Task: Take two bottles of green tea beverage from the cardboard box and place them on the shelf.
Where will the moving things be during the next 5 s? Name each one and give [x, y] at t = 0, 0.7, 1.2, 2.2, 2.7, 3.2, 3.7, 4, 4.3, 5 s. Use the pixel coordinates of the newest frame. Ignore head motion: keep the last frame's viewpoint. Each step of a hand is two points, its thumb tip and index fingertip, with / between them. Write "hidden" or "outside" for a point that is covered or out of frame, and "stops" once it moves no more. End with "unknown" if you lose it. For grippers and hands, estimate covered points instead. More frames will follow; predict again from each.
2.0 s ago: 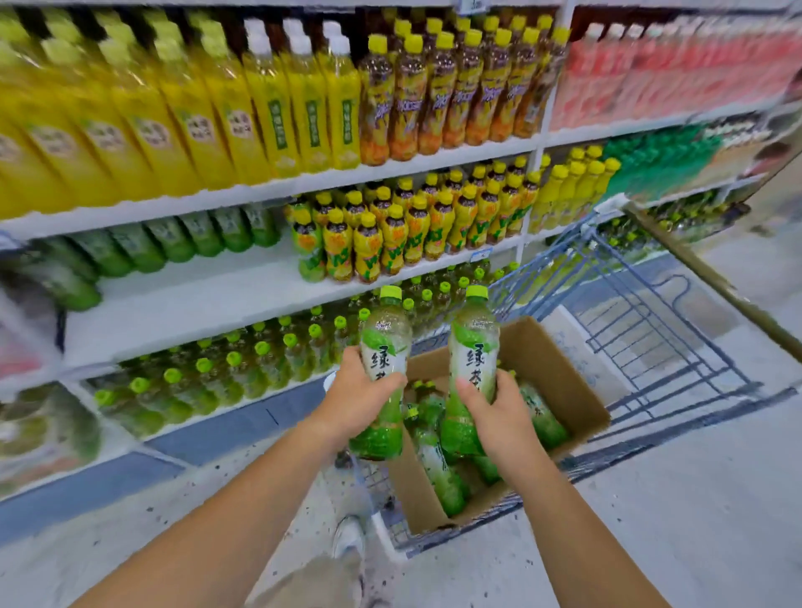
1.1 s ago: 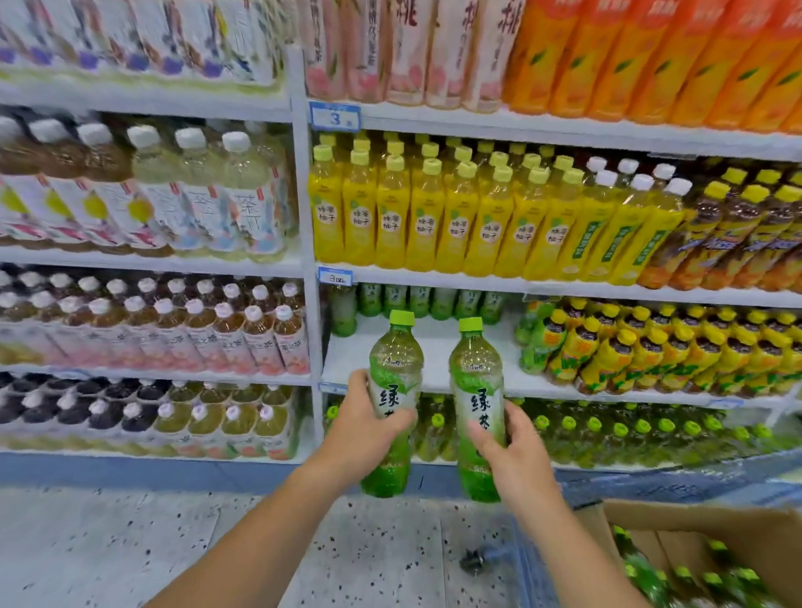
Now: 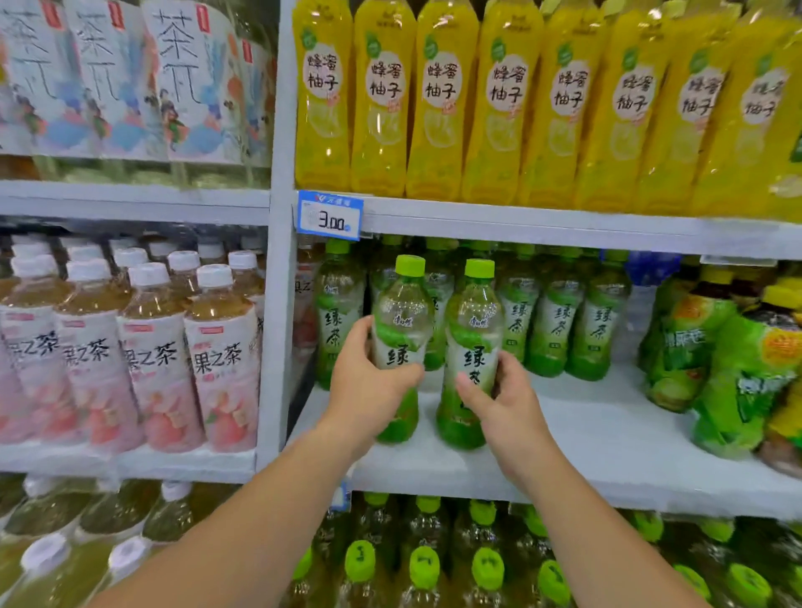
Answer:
green tea bottle: [401, 349] [388, 335] [388, 319] stops
green tea bottle: [470, 353] [458, 341] [443, 326] [432, 321] stops
left hand: [420, 373]/[403, 325] [402, 380]/[389, 367] [397, 361]/[376, 365] [394, 356]/[376, 364] [385, 362]/[372, 362] [386, 371]/[377, 366] [405, 385]/[403, 399] [483, 330]/[469, 384] [786, 258]/[674, 388] unknown
right hand: [455, 379]/[469, 350] [446, 382]/[457, 358] [433, 364]/[451, 350] [424, 366]/[434, 350] [428, 365]/[442, 351] [437, 390]/[454, 373] [492, 402]/[486, 406] [620, 419]/[596, 438] outside unknown

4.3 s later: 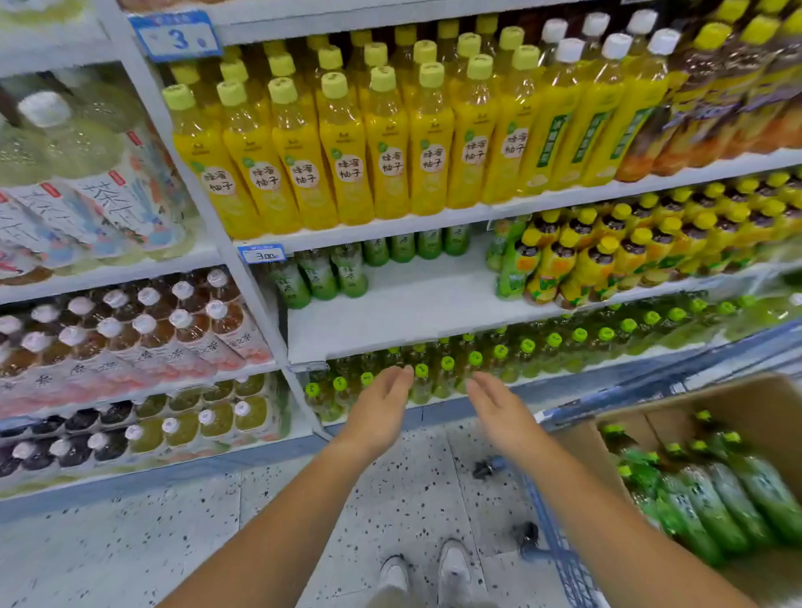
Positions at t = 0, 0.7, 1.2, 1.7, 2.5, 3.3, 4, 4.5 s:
green tea bottle: hidden hidden [682, 507] [682, 507] [684, 511] [717, 513] [731, 495] [720, 486]
green tea bottle: hidden [769, 491] [769, 491] [769, 491] [773, 490] [774, 497] [801, 485] outside
left hand: [413, 367]/[412, 368] [671, 495]/[640, 471] [763, 498]/[706, 482] [733, 493]/[695, 483] [692, 503]/[658, 484] [739, 506]/[715, 481] [750, 451]/[714, 436] [763, 488]/[734, 471]
right hand: [473, 384]/[477, 373] [769, 536]/[754, 518] outside/[790, 509] [785, 493]/[783, 486] [770, 501]/[781, 498] [766, 499]/[777, 500] [799, 483]/[791, 483] outside

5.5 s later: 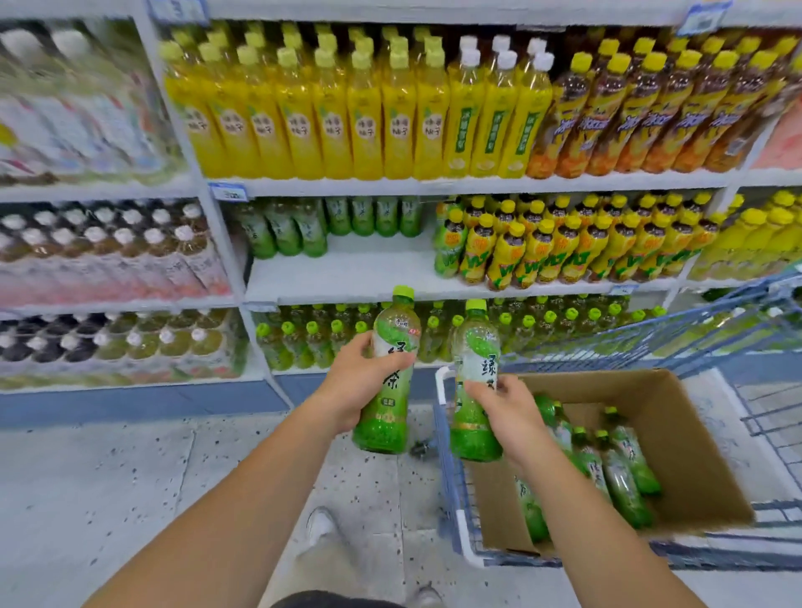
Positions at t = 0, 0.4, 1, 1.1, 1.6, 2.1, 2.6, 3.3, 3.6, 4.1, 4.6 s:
green tea bottle: [390, 371] [277, 305] [311, 252] [319, 248] [333, 243] [334, 236] [337, 220] [336, 216] [336, 217] [335, 219] [338, 227]
green tea bottle: [476, 380] [356, 313] [352, 258] [357, 255] [366, 243] [365, 236] [364, 221] [361, 218] [361, 219] [360, 220] [362, 226]
left hand: [417, 356]/[402, 343] [299, 298]/[287, 273] [324, 253]/[310, 228] [331, 248]/[312, 221] [344, 247]/[325, 221] [343, 257]/[330, 249] [341, 239]/[333, 239] [341, 241]/[333, 242] [340, 241]/[331, 242] [337, 248]/[331, 248] [330, 268]/[327, 257]
right hand: [467, 382]/[476, 381] [345, 319]/[366, 314] [344, 266]/[359, 259] [349, 261]/[364, 254] [358, 253]/[372, 245] [363, 254]/[365, 245] [362, 242]/[363, 236] [357, 244]/[362, 235] [358, 243]/[363, 236] [361, 245]/[372, 232] [361, 266]/[373, 253]

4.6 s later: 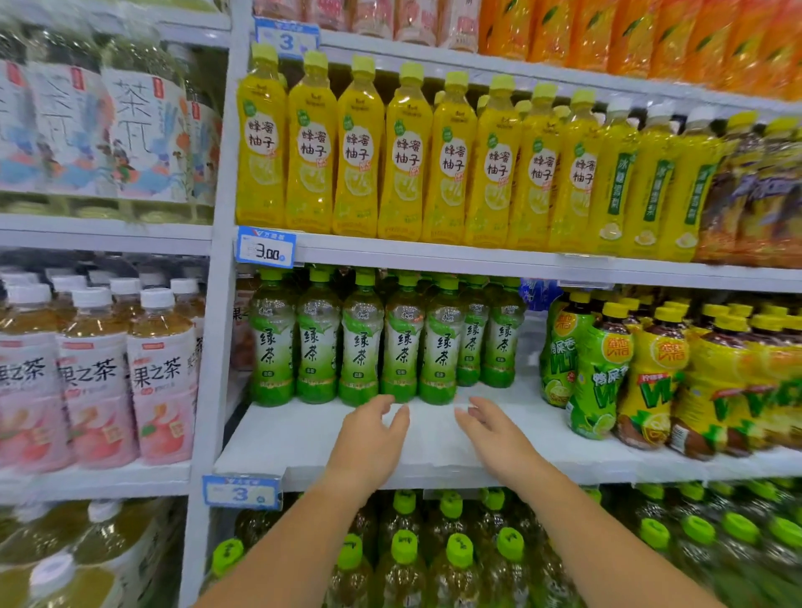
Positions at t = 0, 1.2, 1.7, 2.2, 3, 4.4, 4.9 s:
left hand: [404, 404]/[391, 393] outside unknown

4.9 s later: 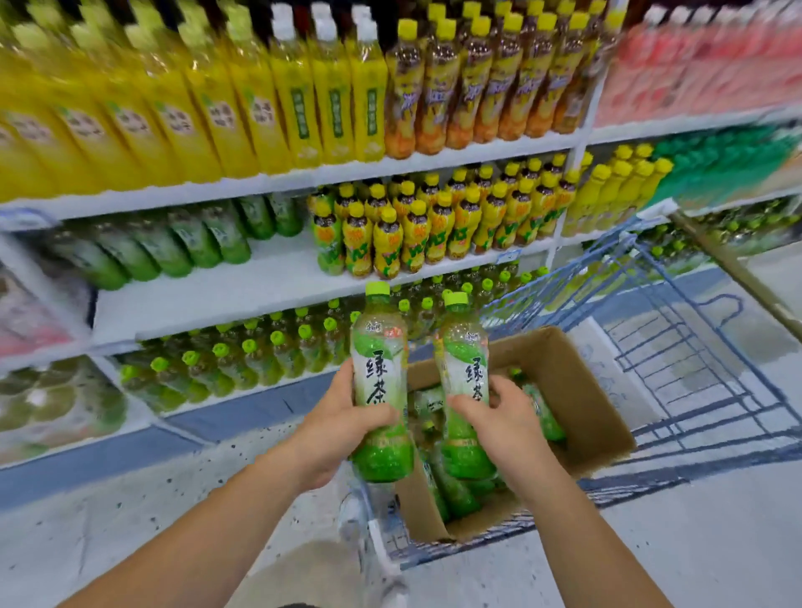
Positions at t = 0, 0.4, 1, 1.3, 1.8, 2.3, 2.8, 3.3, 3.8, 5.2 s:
green tea bottle: [380, 381] [224, 344] [173, 270] [216, 256] [244, 254] [250, 253] [251, 234] [252, 226] stops
green tea bottle: [464, 385] [330, 347] [243, 277] [260, 255] [278, 256] [283, 251] [282, 231] [282, 220] stops
left hand: [396, 414]/[379, 356] [242, 374]/[235, 322] [198, 284]/[181, 251] [231, 269]/[216, 247] [259, 264]/[236, 235] [263, 277]/[251, 257] [265, 252]/[252, 259] [269, 243]/[252, 255] [267, 243]/[253, 253] [243, 279]/[239, 267]
right hand: [446, 395]/[454, 387] [307, 358]/[326, 346] [235, 287]/[250, 278] [253, 268]/[263, 258] [273, 262]/[281, 254] [280, 269]/[294, 250] [284, 247]/[287, 240] [285, 237]/[293, 235] [285, 238]/[294, 236] [275, 270]/[285, 261]

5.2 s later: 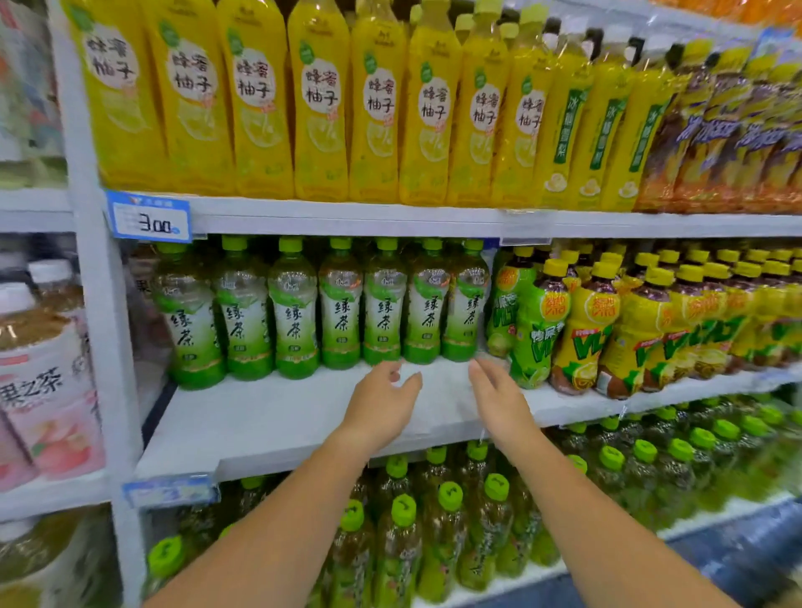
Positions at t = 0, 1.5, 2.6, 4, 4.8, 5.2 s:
left hand: [418, 373]/[400, 364] outside outside outside unknown
right hand: [469, 362]/[470, 358] outside outside outside outside unknown

